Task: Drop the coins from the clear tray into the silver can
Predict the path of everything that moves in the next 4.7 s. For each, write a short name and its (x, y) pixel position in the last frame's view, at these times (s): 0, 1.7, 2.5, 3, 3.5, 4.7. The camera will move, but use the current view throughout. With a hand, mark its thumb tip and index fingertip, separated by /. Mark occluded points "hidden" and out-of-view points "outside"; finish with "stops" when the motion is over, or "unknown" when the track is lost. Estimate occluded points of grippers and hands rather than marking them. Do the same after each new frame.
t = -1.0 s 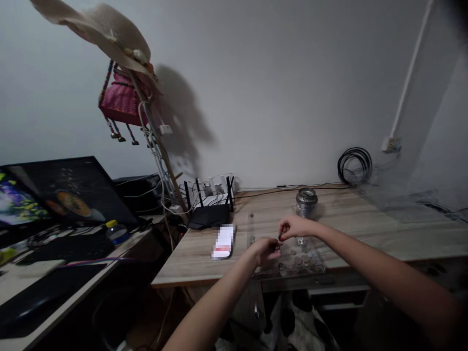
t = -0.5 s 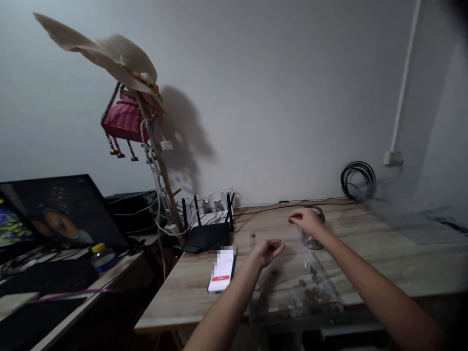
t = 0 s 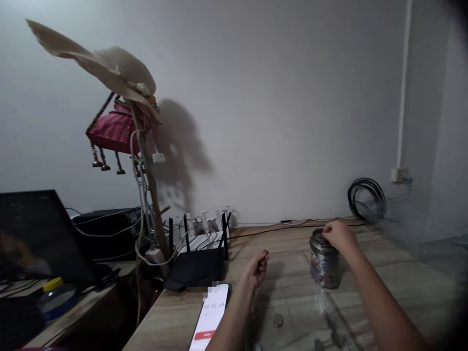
silver coin: hidden (281, 263) (325, 233) hidden hidden hidden
silver coin: hidden hidden (278, 269) (277, 270) (325, 232) hidden
right hand: (325, 233)/(325, 235) (285, 260)/(280, 260) (328, 235)/(325, 233) unknown

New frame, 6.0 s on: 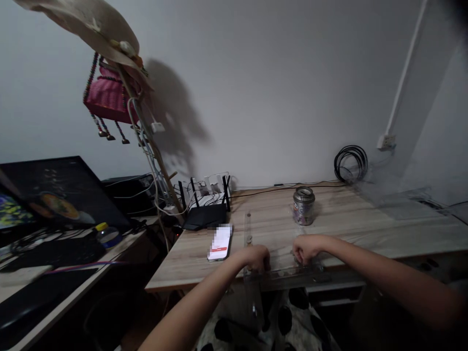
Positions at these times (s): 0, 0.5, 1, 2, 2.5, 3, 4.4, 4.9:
left hand: (260, 274)/(267, 272) (273, 233)/(274, 232) (273, 215)/(274, 213) (263, 210)/(266, 207) (260, 204)/(268, 207) (261, 200)/(272, 204) (255, 275)/(260, 270) (251, 272)/(257, 275)
right hand: (307, 264)/(303, 264) (277, 228)/(278, 226) (305, 190)/(303, 190) (284, 192)/(283, 192) (294, 187)/(293, 184) (274, 201)/(274, 204) (291, 248)/(295, 244) (311, 260)/(309, 260)

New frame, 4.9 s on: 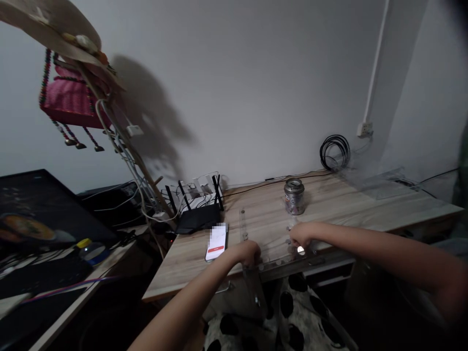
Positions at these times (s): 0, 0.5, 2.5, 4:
left hand: (250, 266)/(256, 267) (251, 266)/(255, 268) (255, 217)/(266, 218) (264, 221)/(269, 218)

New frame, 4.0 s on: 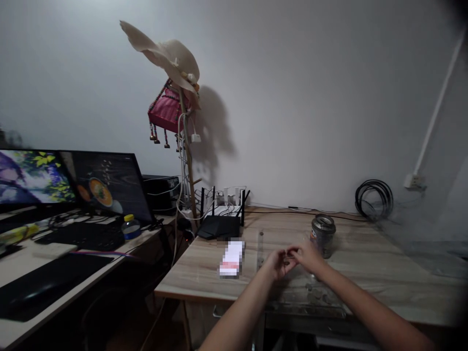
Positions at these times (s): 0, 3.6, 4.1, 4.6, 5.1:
left hand: (286, 252)/(292, 251) (285, 262)/(290, 261) (276, 265)/(280, 258) (281, 264)/(286, 261) (279, 264)/(282, 259)

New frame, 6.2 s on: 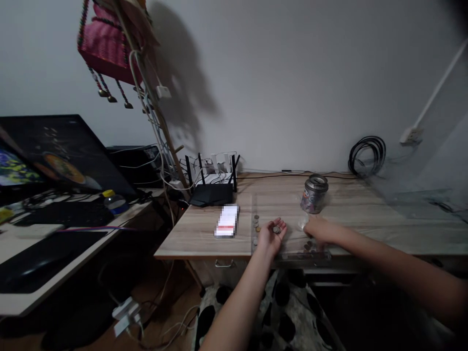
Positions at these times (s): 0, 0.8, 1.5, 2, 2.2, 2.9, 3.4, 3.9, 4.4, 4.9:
handful of coins: (276, 229) (276, 229) (281, 231) (275, 230) (275, 230) (280, 200) (277, 200) (274, 200) stops
left hand: (274, 223)/(277, 219) (274, 222)/(277, 219) (278, 223)/(280, 220) (278, 223)/(278, 219) (278, 223)/(279, 220) (283, 194)/(287, 193) (281, 194)/(283, 194) (279, 192)/(278, 194) (282, 193)/(280, 196) (275, 196)/(277, 192)
right hand: (314, 249)/(310, 239) (319, 244)/(314, 243) (286, 224)/(285, 223) (321, 248)/(316, 251) (321, 248)/(318, 252) (282, 192)/(281, 192) (286, 188)/(284, 189) (319, 178)/(318, 179) (281, 193)/(277, 195) (318, 177)/(318, 180)

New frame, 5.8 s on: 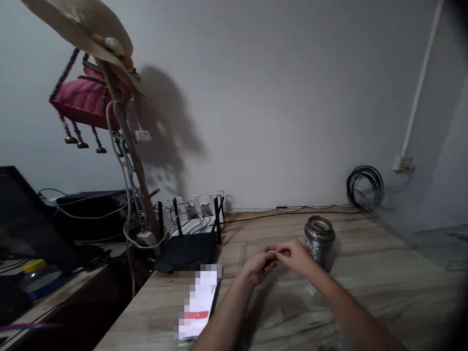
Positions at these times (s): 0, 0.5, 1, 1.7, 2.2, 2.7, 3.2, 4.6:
left hand: (278, 256)/(279, 249) (275, 256)/(277, 251) (280, 249)/(280, 253) (264, 246)/(269, 245) (274, 249)/(273, 249) (275, 253)/(280, 249) (277, 255)/(277, 248) (272, 249)/(276, 247)
right hand: (279, 252)/(277, 254) (319, 222)/(318, 223) (305, 226)/(301, 224) (322, 222)/(322, 224) (305, 227)/(301, 223) (296, 232)/(293, 231) (323, 223)/(322, 223) (322, 222)/(320, 218)

